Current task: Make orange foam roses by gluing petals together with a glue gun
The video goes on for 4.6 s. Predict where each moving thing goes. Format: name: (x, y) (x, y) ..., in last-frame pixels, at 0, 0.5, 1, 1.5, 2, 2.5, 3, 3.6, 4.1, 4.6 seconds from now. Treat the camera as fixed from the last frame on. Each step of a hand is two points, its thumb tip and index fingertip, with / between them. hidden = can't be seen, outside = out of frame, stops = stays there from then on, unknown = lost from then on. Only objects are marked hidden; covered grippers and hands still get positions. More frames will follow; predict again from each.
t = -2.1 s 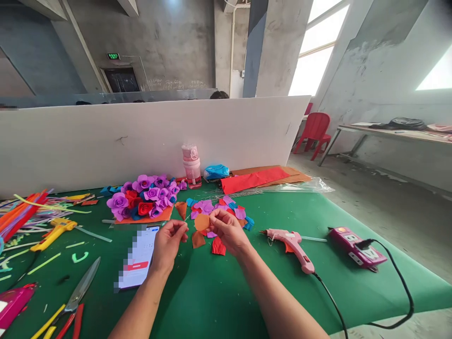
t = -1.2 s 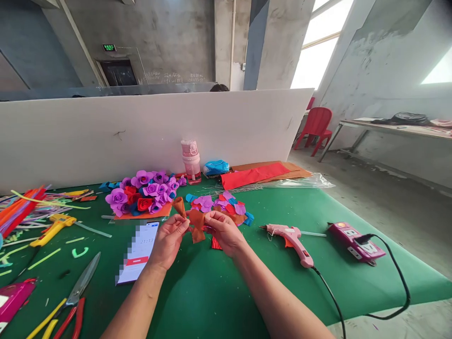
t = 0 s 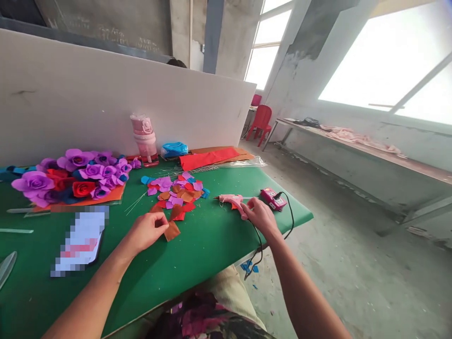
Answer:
pink hot glue gun: (236, 202) (230, 207) (207, 213) (187, 215) (187, 215) (182, 222) (179, 223) (178, 223) (183, 220) hidden
right hand: (242, 204)/(247, 209) (241, 212)/(243, 212) (219, 220)/(213, 226) (198, 223)/(197, 230) (195, 221)/(196, 229) (195, 229)/(192, 230) (191, 231)/(188, 233) (191, 231)/(188, 234) (195, 228)/(191, 228) unknown

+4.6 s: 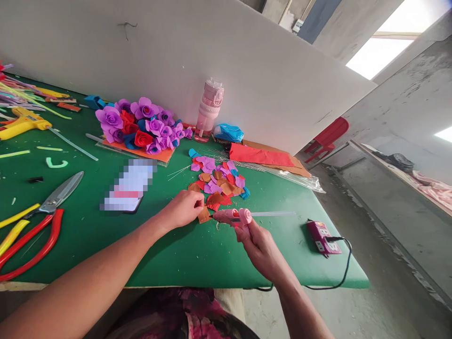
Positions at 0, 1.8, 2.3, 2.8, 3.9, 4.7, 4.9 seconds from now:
pink hot glue gun: hidden (234, 217) (232, 219) (235, 217) (272, 215) stops
orange foam petal: (204, 215) (204, 214) (203, 214) (204, 215) (211, 203) (210, 167) (224, 167)
orange foam rosebud on wire stem: (194, 187) (194, 187) (194, 187) (194, 187) (209, 174) (192, 154) (207, 141)
left hand: (198, 207)/(199, 214) (199, 207)/(199, 213) (198, 208)/(198, 213) (198, 207)/(199, 214) (208, 197)/(201, 196) (198, 176)/(192, 176) (209, 167)/(201, 166)

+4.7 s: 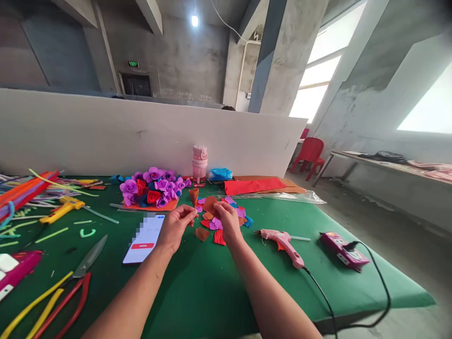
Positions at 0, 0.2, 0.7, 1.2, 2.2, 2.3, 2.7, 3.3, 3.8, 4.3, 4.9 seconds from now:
orange foam petal: (210, 203) (220, 200) (216, 200) (214, 201) (216, 202) (215, 202) (215, 201) (215, 200) (214, 200) (215, 200) (208, 199)
orange foam rosebud on wire stem: (194, 196) (201, 184) (202, 199) (204, 198) (209, 202) (209, 202) (209, 202) (211, 203) (210, 203) (211, 203) (206, 199)
left hand: (201, 211)/(197, 213) (206, 202)/(202, 203) (207, 213)/(202, 213) (212, 215)/(206, 216) (213, 218)/(208, 219) (213, 218)/(208, 219) (213, 218)/(208, 219) (214, 218)/(209, 220) (212, 218)/(207, 220) (213, 218)/(208, 220) (211, 215)/(206, 215)

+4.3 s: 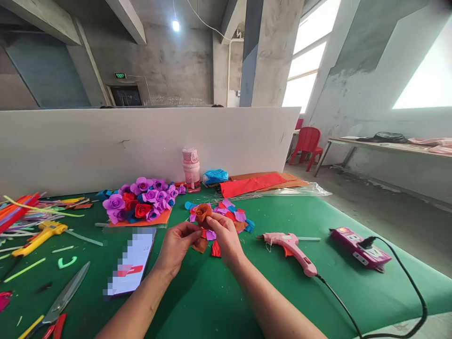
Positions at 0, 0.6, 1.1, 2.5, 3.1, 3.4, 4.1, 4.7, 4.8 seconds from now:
orange foam petal: (205, 211) (198, 209) (197, 211) (199, 213) (195, 215) (197, 211) (195, 212) hidden hidden
orange foam rosebud on wire stem: (201, 215) (196, 210) (196, 210) (197, 213) (193, 215) (195, 212) (192, 212) stops
left hand: (205, 232)/(201, 234) (202, 228)/(198, 228) (203, 231)/(201, 228) (194, 221)/(192, 222) (195, 222)/(196, 223) (197, 225)/(197, 222) (198, 226)/(195, 223) (199, 226)/(192, 225) (199, 226)/(192, 226)
right hand: (206, 218)/(196, 219) (200, 221)/(197, 216) (197, 226)/(200, 217) (197, 226)/(201, 224) (196, 228)/(198, 229) (196, 224)/(200, 224) (197, 227)/(195, 219) (201, 234)/(190, 221) (201, 235)/(190, 220)

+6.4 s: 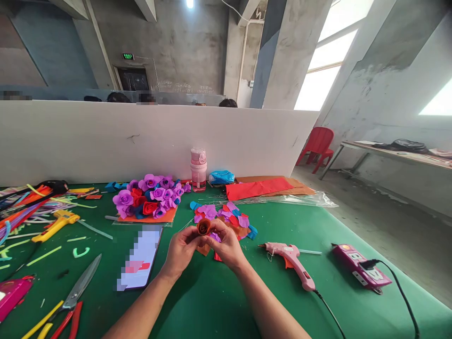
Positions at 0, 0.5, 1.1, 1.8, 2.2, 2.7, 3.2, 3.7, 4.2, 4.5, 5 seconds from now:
pink hot glue gun: (290, 254) (290, 254) (290, 254) (286, 255) (239, 239) (226, 232) (223, 231) (222, 231) (223, 229) (222, 229) (225, 231)
orange foam rosebud on wire stem: (203, 227) (195, 219) (192, 217) (190, 219) stops
left hand: (207, 237)/(206, 237) (203, 231)/(200, 231) (204, 231)/(197, 229) (200, 232)/(194, 232) stops
right hand: (202, 237)/(202, 233) (202, 235)/(202, 223) (320, 253)/(317, 255) (292, 268)/(281, 257) (241, 250)/(232, 247) (219, 246)/(220, 249) (218, 243)/(216, 235) (217, 243)/(216, 232) (218, 243)/(216, 236) (218, 244)/(216, 233) (219, 245)/(218, 238)

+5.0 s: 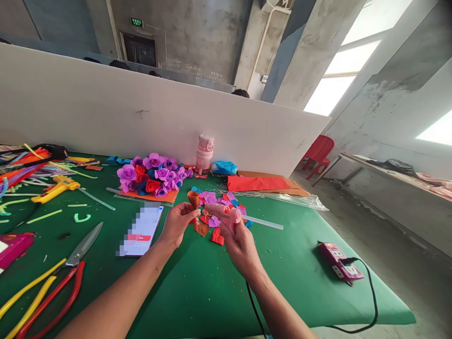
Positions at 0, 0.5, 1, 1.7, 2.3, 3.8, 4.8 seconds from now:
pink hot glue gun: (227, 215) (221, 218) (221, 218) (226, 219) (229, 219) (226, 217) (289, 236)
right hand: (223, 225)/(221, 220) (218, 228)/(215, 220) (217, 228)/(215, 219) (221, 230)/(220, 227) (223, 230)/(222, 230) (220, 227)/(220, 231) (279, 237)/(279, 244)

